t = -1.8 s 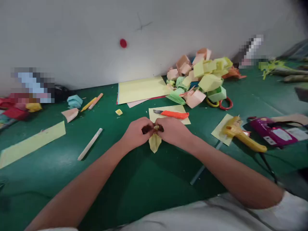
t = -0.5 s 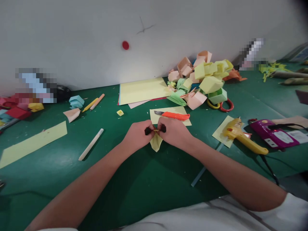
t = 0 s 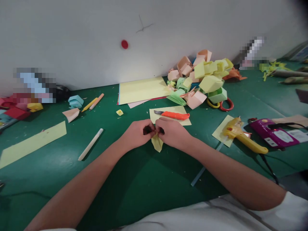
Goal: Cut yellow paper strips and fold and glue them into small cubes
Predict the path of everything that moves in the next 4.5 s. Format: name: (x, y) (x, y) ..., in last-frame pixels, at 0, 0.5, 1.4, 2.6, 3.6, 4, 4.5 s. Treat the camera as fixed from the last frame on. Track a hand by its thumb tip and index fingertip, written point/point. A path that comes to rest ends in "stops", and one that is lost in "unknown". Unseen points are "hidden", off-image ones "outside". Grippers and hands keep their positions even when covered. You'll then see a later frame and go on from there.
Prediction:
small folded yellow paper piece: (157, 142) (157, 142) (157, 144) (155, 138) (157, 131) (157, 127) (160, 121)
left hand: (154, 133)/(153, 133) (155, 132)/(153, 136) (152, 132)/(150, 136) (151, 126)/(158, 126) (147, 125)/(155, 121) (149, 124)/(153, 120) (155, 127)/(157, 119)
right hand: (163, 132)/(160, 133) (161, 131)/(159, 131) (158, 132)/(159, 133) (156, 127)/(154, 132) (157, 128)/(151, 120) (159, 126)/(156, 121) (166, 116)/(162, 115)

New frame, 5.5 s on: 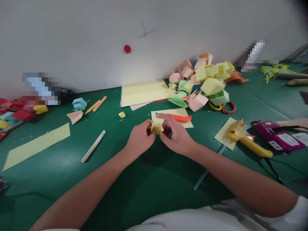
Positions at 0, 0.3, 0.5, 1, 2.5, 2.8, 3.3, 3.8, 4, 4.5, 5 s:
small folded yellow paper piece: (157, 126) (153, 130) (154, 128) (152, 130) (156, 124) (156, 123) (151, 129) (149, 127) (152, 126) (155, 131) (155, 130)
left hand: (153, 131)/(156, 130) (151, 132)/(154, 133) (151, 134)/(154, 136) (153, 133)/(156, 132) (155, 131)/(150, 134) (155, 131)/(151, 136) (157, 136)/(155, 136) (154, 130)/(150, 117) (156, 128)/(153, 120) (151, 128)/(152, 130) (150, 122)/(148, 123)
right hand: (161, 134)/(156, 117) (160, 136)/(154, 120) (161, 135)/(152, 121) (161, 135)/(150, 123) (163, 130)/(155, 116) (162, 128)/(157, 114) (160, 136)/(151, 121) (159, 133)/(157, 128) (161, 129)/(158, 126) (161, 128)/(155, 129) (162, 128)/(157, 129)

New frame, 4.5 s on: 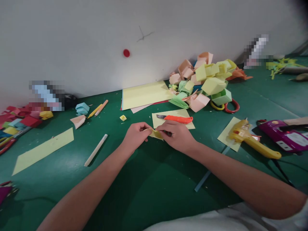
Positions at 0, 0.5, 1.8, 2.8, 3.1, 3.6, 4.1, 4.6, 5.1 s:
left hand: (152, 131)/(153, 132) (151, 125)/(149, 125) (152, 131)/(154, 130) (156, 131)/(156, 134) (156, 132)/(153, 135) (155, 135)/(156, 134) (151, 134)/(154, 133) (153, 132)/(151, 136) (158, 138)/(156, 140)

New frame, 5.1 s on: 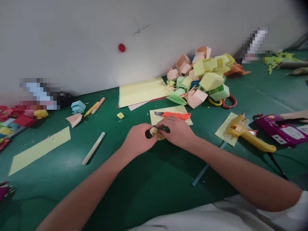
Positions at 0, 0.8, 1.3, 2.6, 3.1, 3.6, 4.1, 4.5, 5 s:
left hand: (156, 135)/(154, 137) (155, 130)/(155, 132) (153, 134)/(158, 133) (157, 133)/(157, 128) (158, 131)/(153, 128) (156, 133)/(156, 135) (157, 133)/(158, 134) (156, 133)/(155, 133) (158, 134)/(158, 134)
right hand: (161, 130)/(158, 130) (161, 131)/(162, 130) (160, 133)/(157, 126) (163, 132)/(160, 133) (165, 131)/(164, 131) (166, 130)/(168, 129) (165, 132)/(164, 131) (165, 132)/(163, 133) (164, 135)/(160, 130)

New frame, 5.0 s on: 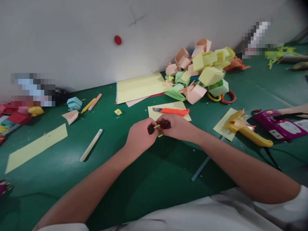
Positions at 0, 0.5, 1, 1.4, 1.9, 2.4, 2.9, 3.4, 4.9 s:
small folded yellow paper piece: (158, 130) (158, 132) (159, 137) (158, 133) (161, 139) (159, 136) (159, 130) (160, 132) (156, 133)
left hand: (156, 130)/(156, 130) (155, 130)/(158, 130) (161, 132)/(160, 132) (158, 132)/(160, 126) (160, 138)/(166, 135) (156, 133)/(163, 132) (157, 130)/(159, 122) (158, 130)/(160, 125) (156, 130)/(158, 121)
right hand: (162, 132)/(157, 127) (162, 129)/(155, 120) (165, 138)/(152, 123) (161, 132)/(152, 121) (163, 139)/(154, 126) (161, 133)/(153, 128) (161, 127)/(155, 123) (161, 127)/(156, 124) (156, 133)/(158, 130)

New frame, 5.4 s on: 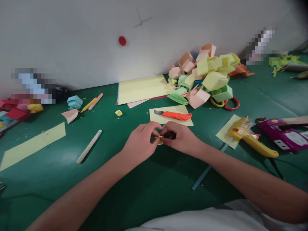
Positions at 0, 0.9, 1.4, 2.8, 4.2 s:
left hand: (156, 138)/(160, 131) (159, 134)/(158, 128) (160, 138)/(157, 131) (160, 141)/(157, 136) (158, 142)/(159, 135)
right hand: (160, 140)/(161, 137) (163, 135)/(160, 128) (164, 140)/(158, 133) (164, 142)/(160, 139) (159, 146)/(162, 142)

